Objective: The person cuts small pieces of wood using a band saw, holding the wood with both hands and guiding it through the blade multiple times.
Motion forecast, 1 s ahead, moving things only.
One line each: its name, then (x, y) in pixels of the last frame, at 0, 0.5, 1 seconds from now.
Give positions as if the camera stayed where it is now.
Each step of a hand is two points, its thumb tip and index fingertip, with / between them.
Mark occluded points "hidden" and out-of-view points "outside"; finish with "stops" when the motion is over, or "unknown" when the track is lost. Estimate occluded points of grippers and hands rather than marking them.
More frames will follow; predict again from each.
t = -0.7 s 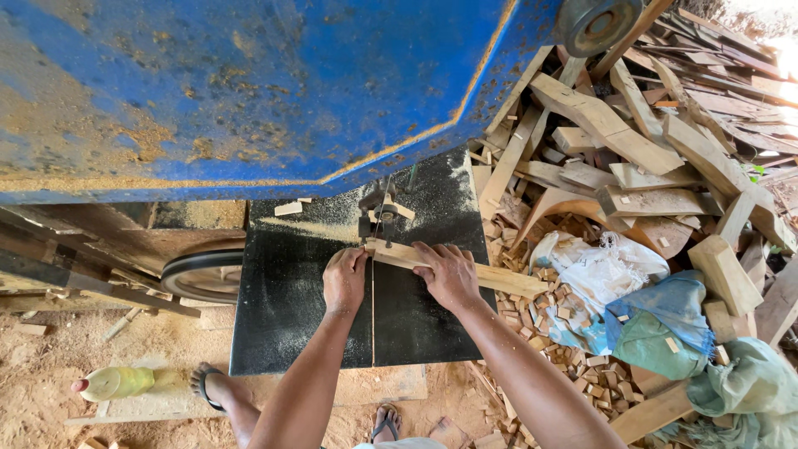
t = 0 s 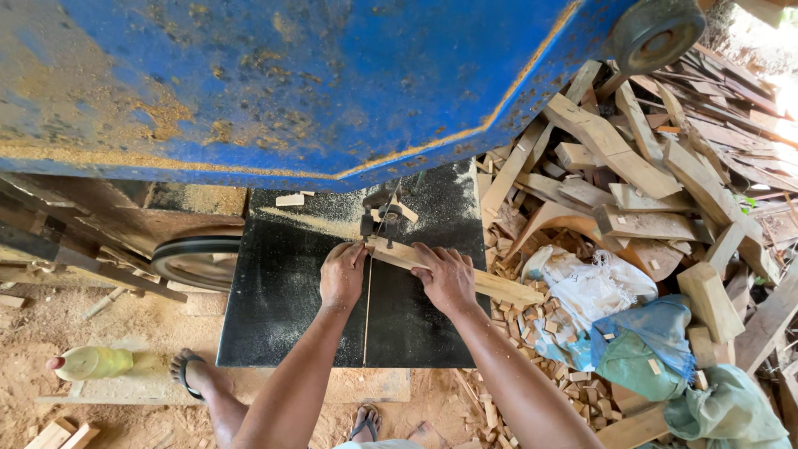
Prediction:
long pale wooden plank: (459, 273) (458, 274) (451, 397)
left hand: (363, 250)/(361, 243) (363, 248)/(361, 241) (337, 371)/(332, 374)
right hand: (413, 270)/(417, 244) (413, 271)/(418, 243) (411, 404)/(407, 373)

